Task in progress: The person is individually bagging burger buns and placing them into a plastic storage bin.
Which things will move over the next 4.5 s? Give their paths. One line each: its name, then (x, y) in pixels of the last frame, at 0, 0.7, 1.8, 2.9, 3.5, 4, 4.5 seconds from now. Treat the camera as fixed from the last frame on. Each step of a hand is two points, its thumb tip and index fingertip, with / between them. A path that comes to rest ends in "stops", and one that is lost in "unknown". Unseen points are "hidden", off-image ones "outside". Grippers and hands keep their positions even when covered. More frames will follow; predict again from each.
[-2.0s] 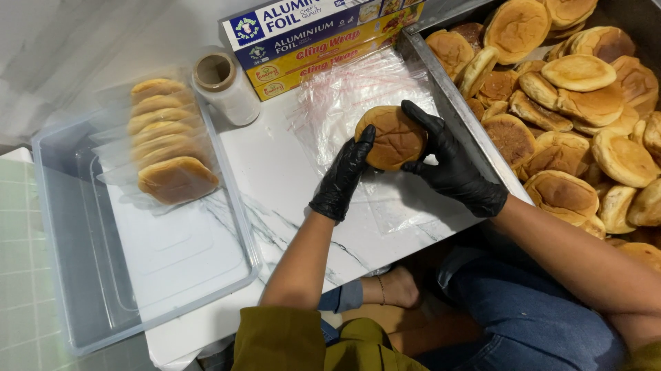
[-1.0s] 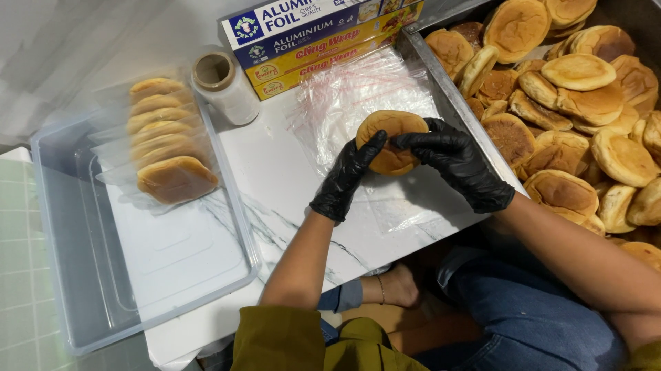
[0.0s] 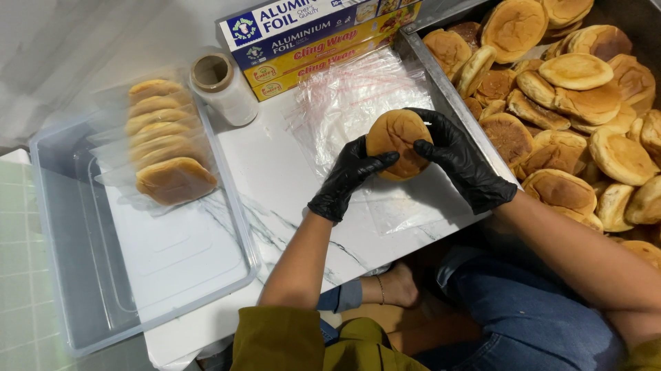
golden burger bun: (399, 144) (437, 99) (413, 123) (409, 164) (410, 159) (408, 172) (399, 172)
clear plastic bag: (398, 188) (398, 188) (396, 185) (404, 184) (404, 175) (405, 180) (397, 175)
left hand: (411, 158)/(400, 144) (388, 155)/(378, 120) (379, 157)/(382, 156) (388, 146)/(372, 151) (383, 145)/(370, 125) (399, 156)/(390, 136) (391, 150)/(382, 138)
right hand: (402, 139)/(405, 101) (452, 98)/(447, 80) (428, 110)/(431, 77) (401, 148)/(390, 126) (409, 138)/(406, 118) (402, 147)/(402, 139) (409, 130)/(404, 125)

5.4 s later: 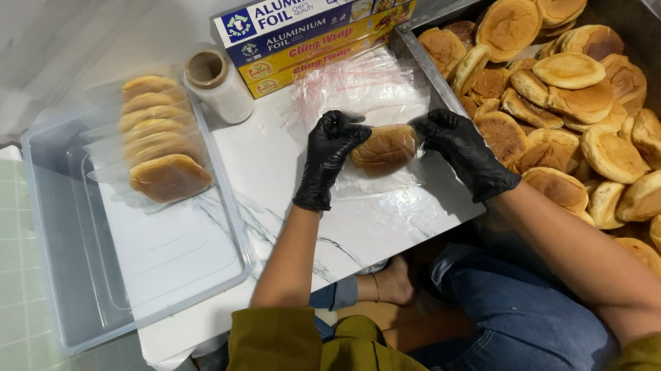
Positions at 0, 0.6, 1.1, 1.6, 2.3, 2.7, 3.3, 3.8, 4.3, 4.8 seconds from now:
golden burger bun: (384, 149) (397, 151) (377, 167) (395, 159) (396, 159) (399, 150) (383, 138) (379, 137) (375, 134) (385, 143)
clear plastic bag: (382, 155) (392, 150) (379, 161) (392, 147) (391, 144) (392, 139) (385, 123) (381, 120) (376, 118) (384, 126)
left hand: (369, 131)/(345, 125) (371, 131)/(354, 123) (369, 125)/(352, 114) (354, 116)/(350, 100) (335, 108)/(337, 97) (382, 142)/(375, 108) (378, 133)/(366, 113) (376, 131)/(364, 111) (369, 131)/(356, 110) (382, 139)/(371, 115)
right hand: (417, 122)/(420, 119) (430, 113)/(428, 116) (410, 131)/(409, 124) (425, 113)/(425, 115) (430, 113)/(428, 113) (434, 105)/(433, 109) (422, 113)/(428, 108) (417, 132)/(423, 126) (411, 119)/(414, 116) (415, 118)/(411, 115)

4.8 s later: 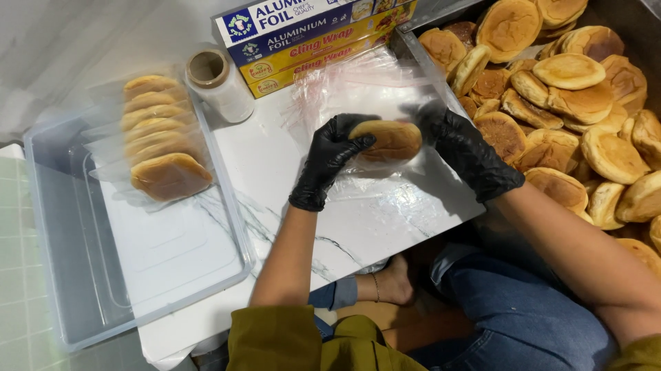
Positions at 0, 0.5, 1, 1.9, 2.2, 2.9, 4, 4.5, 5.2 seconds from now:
golden burger bun: (385, 142) (388, 147) (382, 147) (407, 124) (410, 122) (397, 134) (372, 120) stops
clear plastic bag: (384, 126) (389, 131) (384, 130) (417, 103) (420, 103) (401, 115) (371, 104) (378, 108) (375, 108)
left hand: (382, 138)/(371, 115) (387, 145)/(377, 123) (383, 140)/(373, 117) (376, 143)/(368, 119) (377, 142)/(375, 122) (397, 147)/(389, 138) (370, 134)/(359, 124) stops
right hand: (415, 117)/(411, 115) (435, 103)/(431, 106) (457, 85)/(430, 82) (415, 117)/(425, 101) (418, 115)/(428, 96) (404, 126)/(414, 105) (405, 131)/(409, 124) (415, 124)/(424, 114) (404, 136)/(409, 129)

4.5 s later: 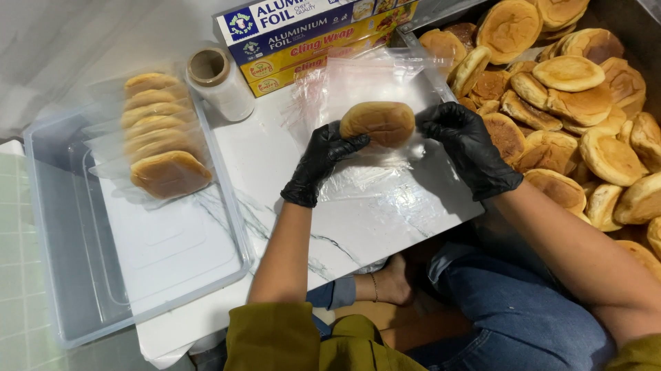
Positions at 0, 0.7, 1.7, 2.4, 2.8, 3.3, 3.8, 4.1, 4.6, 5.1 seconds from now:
golden burger bun: (378, 124) (375, 123) (374, 123) (396, 141) (401, 142) (396, 142) (389, 143) (388, 144) stops
clear plastic bag: (379, 108) (376, 107) (375, 108) (399, 123) (405, 121) (399, 127) (391, 133) stops
left hand: (368, 136)/(359, 125) (368, 136)/(358, 126) (368, 138)/(359, 127) (394, 166)/(388, 144) (398, 167)/(394, 145) (375, 128)/(377, 105) (377, 126)/(378, 108) (359, 116)/(357, 105) (344, 122)/(340, 106) (350, 126)/(357, 113)
right hand: (416, 124)/(425, 114) (405, 136)/(410, 129) (408, 133)/(413, 126) (425, 107)/(428, 106) (428, 100)/(431, 103) (426, 107)/(427, 106) (423, 107)/(425, 108) (432, 104)/(434, 104) (428, 106)/(454, 87) (430, 107)/(427, 95)

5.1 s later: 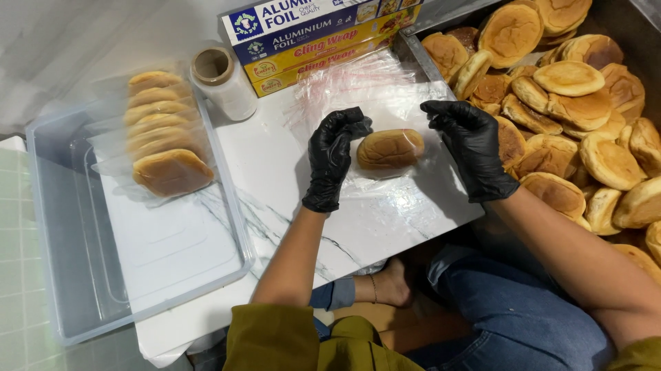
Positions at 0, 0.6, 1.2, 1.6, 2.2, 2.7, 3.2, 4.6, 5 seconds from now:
left hand: (352, 127)/(360, 114) (363, 126)/(357, 111) (363, 119)/(353, 113) (351, 120)/(350, 125) (386, 142)/(366, 132) (397, 159)/(389, 130) (386, 150)/(376, 123) (387, 150)/(379, 126) (365, 129)/(371, 118)
right hand: (432, 109)/(430, 97) (423, 117)/(427, 102) (426, 115)/(425, 114) (436, 110)/(432, 115) (443, 111)/(436, 117) (443, 112)/(436, 115) (429, 111)/(431, 113) (391, 154)/(401, 127) (394, 149)/(406, 124)

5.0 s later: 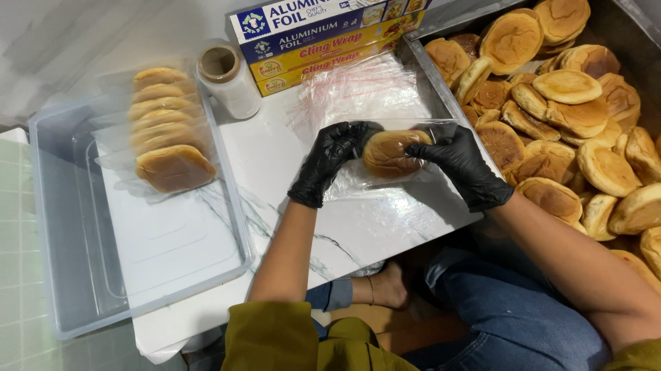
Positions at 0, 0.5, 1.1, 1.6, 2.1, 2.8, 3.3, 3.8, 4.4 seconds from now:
golden burger bun: (397, 154) (401, 148) (406, 142) (408, 139) (402, 149) (392, 173) (389, 192) (386, 184) (384, 182)
clear plastic bag: (399, 150) (403, 145) (409, 139) (412, 135) (403, 146) (390, 167) (388, 185) (386, 178) (384, 174)
left hand: (370, 130)/(376, 120) (368, 132)/(364, 125) (375, 143)/(371, 133) (375, 166)/(376, 151) (370, 135)/(361, 113) (367, 135)/(366, 125) (385, 193)/(382, 174) (377, 186)/(377, 169) (374, 183)/(372, 170)
right hand: (398, 151)/(409, 127) (401, 146)/(413, 123) (408, 135)/(421, 115) (408, 130)/(421, 114) (403, 141)/(415, 121) (393, 169)/(400, 143) (386, 186)/(392, 164) (401, 146)/(403, 145) (406, 143)/(411, 137)

